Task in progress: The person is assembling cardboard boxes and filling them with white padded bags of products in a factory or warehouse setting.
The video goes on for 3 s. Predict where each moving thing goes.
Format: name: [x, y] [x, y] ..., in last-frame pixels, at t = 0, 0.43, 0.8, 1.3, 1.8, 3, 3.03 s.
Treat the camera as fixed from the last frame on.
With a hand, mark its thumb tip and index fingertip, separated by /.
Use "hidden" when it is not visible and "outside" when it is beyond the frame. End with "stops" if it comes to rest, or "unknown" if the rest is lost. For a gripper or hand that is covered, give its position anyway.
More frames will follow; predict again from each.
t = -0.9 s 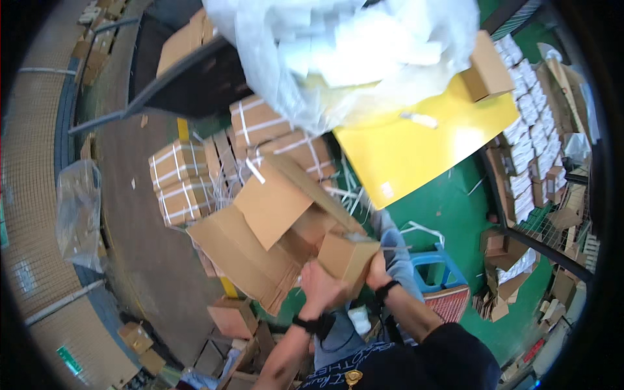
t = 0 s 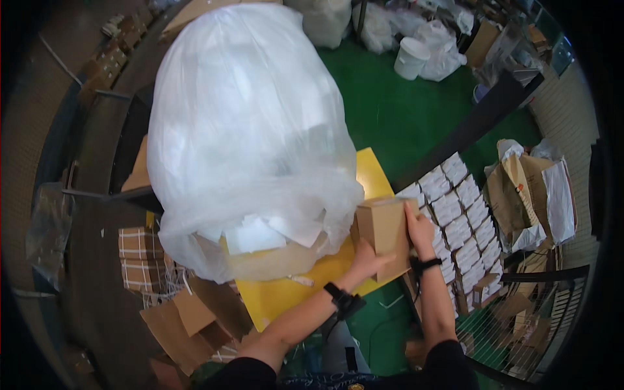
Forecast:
small brown cardboard box: hidden hidden hidden [206, 302] [216, 300] [287, 359] [297, 355]
left hand: [389, 258]/[374, 241] [314, 334]/[319, 331] [218, 325]/[211, 314] [205, 293]/[202, 290] [206, 304]/[195, 290] [276, 368]/[275, 353] [287, 363]/[285, 348]
right hand: [406, 209]/[413, 228] [405, 234]/[417, 224] [289, 372]/[291, 363] [235, 303]/[229, 299] [242, 300]/[238, 295] [315, 351]/[308, 352] [326, 347]/[320, 348]

